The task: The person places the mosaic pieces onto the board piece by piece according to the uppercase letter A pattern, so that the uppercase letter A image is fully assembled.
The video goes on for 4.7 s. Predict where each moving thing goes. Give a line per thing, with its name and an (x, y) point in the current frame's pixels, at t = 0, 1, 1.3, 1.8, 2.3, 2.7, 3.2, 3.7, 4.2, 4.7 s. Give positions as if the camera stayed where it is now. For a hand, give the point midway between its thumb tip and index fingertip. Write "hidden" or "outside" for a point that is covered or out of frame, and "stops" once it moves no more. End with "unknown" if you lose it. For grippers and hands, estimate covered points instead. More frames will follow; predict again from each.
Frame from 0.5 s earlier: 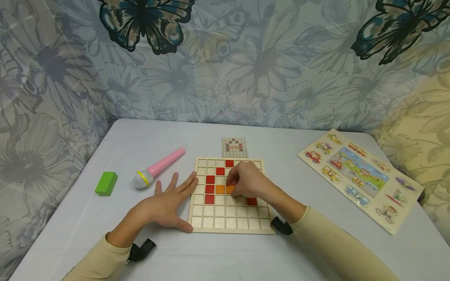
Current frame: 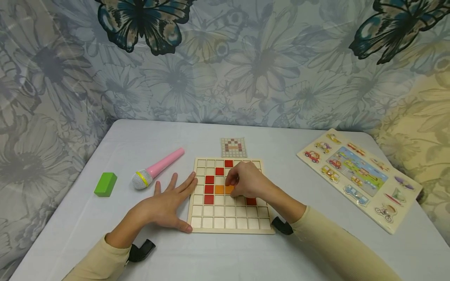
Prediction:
right hand: (236, 193) (253, 184) (263, 184) (277, 189) (286, 194) (285, 196) (284, 196) (283, 195) stops

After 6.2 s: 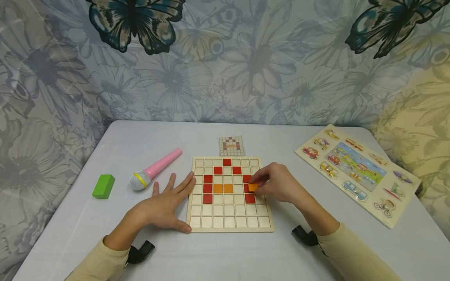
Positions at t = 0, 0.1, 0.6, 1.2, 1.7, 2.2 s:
orange square mosaic tile: (253, 187) (251, 187) (241, 188) (238, 188) (238, 188) hidden
right hand: (259, 190) (256, 190) (248, 190) stops

